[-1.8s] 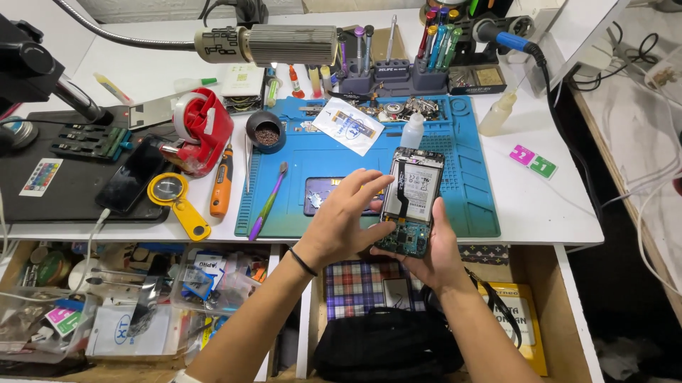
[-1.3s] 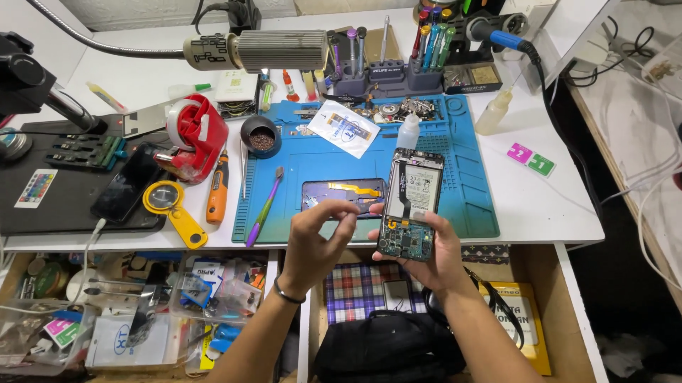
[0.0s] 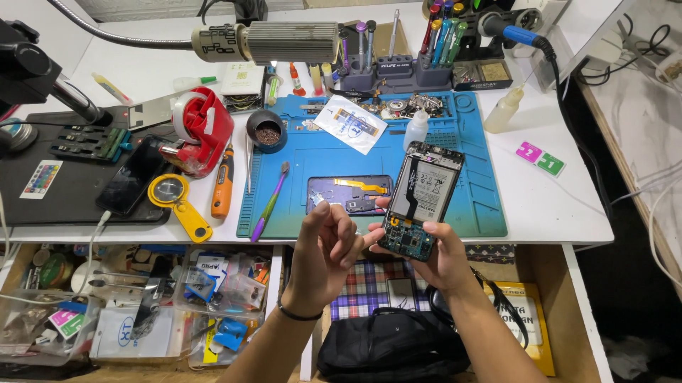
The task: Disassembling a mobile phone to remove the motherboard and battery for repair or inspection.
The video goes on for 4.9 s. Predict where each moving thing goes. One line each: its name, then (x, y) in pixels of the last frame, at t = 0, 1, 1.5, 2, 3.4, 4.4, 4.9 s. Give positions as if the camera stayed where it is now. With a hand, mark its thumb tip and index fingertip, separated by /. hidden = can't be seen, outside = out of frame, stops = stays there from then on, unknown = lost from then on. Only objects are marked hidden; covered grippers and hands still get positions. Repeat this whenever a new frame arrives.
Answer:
left hand: (322, 201)/(341, 237) (322, 201)/(341, 237) (323, 200)/(337, 231) (316, 198)/(329, 226) (376, 218)/(380, 219) (374, 219)/(376, 223) (376, 219)/(375, 226)
right hand: (426, 224)/(394, 197) (411, 238)/(395, 196) (410, 241)/(394, 196) (404, 242)/(387, 197) (401, 232)/(389, 190) stops

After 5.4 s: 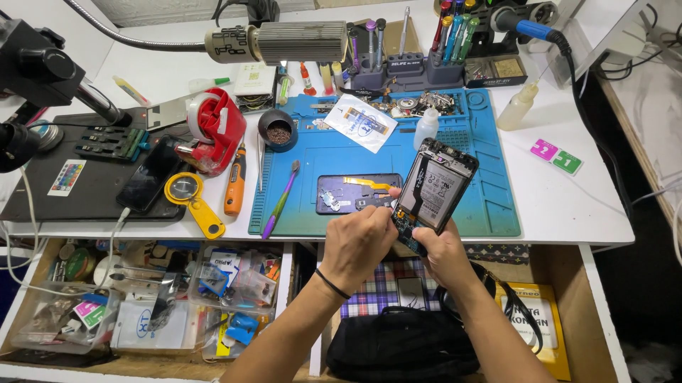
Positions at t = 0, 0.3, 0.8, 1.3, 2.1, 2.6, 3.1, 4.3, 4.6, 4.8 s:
opened phone body with battery: (433, 197) (437, 195) (439, 194) (438, 194) (439, 195) (437, 195) (435, 195) (446, 192) (442, 193) (434, 196)
left hand: (383, 218)/(385, 224) (383, 213)/(385, 219) (389, 211)/(392, 209) (394, 212)/(393, 213) (392, 209)/(395, 209) (395, 209)/(395, 211) (390, 208)/(390, 218) (378, 200)/(384, 190) (385, 230)/(388, 219) (407, 252)/(412, 219)
right hand: (410, 228)/(398, 191) (414, 228)/(405, 189) (416, 227)/(410, 188) (413, 227)/(406, 189) (414, 227)/(408, 187) (413, 226)/(406, 187) (411, 226)/(404, 187) (425, 226)/(422, 179) (463, 201)/(422, 175) (472, 199)/(413, 187)

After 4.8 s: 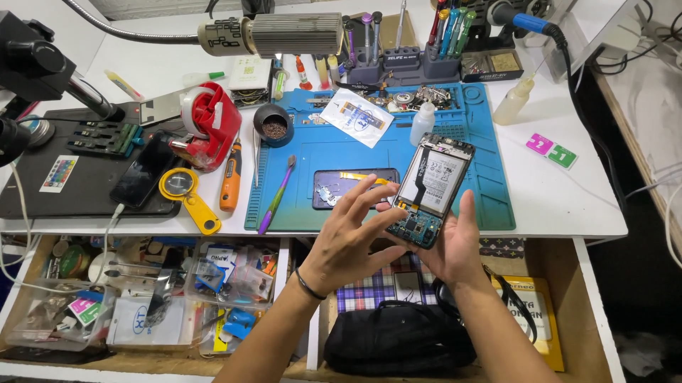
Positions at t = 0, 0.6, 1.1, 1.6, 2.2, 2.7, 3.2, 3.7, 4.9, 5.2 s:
opened phone body with battery: (430, 190) (451, 183) (452, 182) (457, 183) stops
green phone motherboard: (416, 226) (421, 214) stops
left hand: (404, 246)/(409, 214) (430, 245)/(383, 181) (430, 238)/(384, 174) (430, 237)/(385, 169) (427, 238)/(382, 169) (422, 232)/(405, 185) (421, 229)/(415, 202) (426, 235)/(390, 180) (426, 239)/(392, 178) (427, 247)/(394, 181)
right hand: (469, 193)/(410, 181) (481, 195)/(446, 163) (479, 197)/(453, 163) (481, 198)/(458, 164) stops

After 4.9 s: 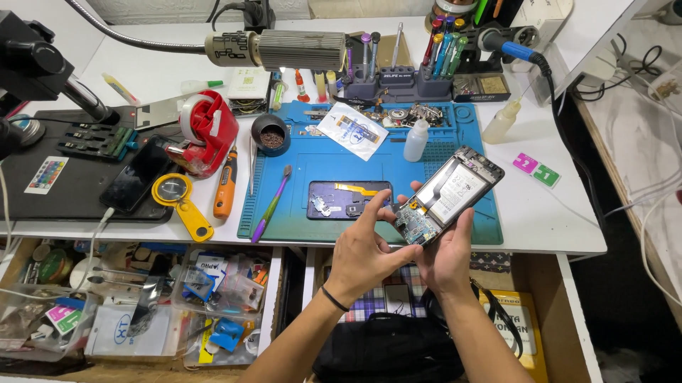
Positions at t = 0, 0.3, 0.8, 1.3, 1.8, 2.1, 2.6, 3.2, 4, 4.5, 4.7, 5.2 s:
opened phone body with battery: (448, 198) (449, 197) (439, 205) (464, 204) (460, 209) stops
green phone motherboard: (416, 224) (416, 228) (373, 212) (354, 214) (363, 223) (367, 226) (369, 224) (405, 228) (518, 215) (493, 215) (486, 215) (481, 215)
black-handled pry blade: hidden hidden (406, 206) (406, 206) (406, 206) (406, 206) (406, 206) (406, 206) (416, 201) (390, 176) (341, 158) (317, 175)
left hand: (418, 250)/(387, 191) (419, 258)/(388, 194) (372, 238)/(331, 177) (356, 241)/(307, 184) (366, 252)/(318, 192) (368, 252)/(321, 192) (372, 252)/(323, 192) (398, 258)/(372, 186) (412, 208)/(411, 195) (378, 179)/(384, 176) (332, 159)/(340, 154) (346, 225)/(363, 165)
right hand: (472, 210)/(450, 181) (474, 209)/(449, 181) (467, 197)/(434, 188) (486, 188)/(457, 196) (507, 184)/(490, 177) (491, 187)/(507, 175) (476, 191)/(489, 180) (434, 217)/(390, 218) (545, 234)/(503, 186) (523, 229)/(474, 189) (515, 226)/(469, 188) (509, 227)/(463, 189)

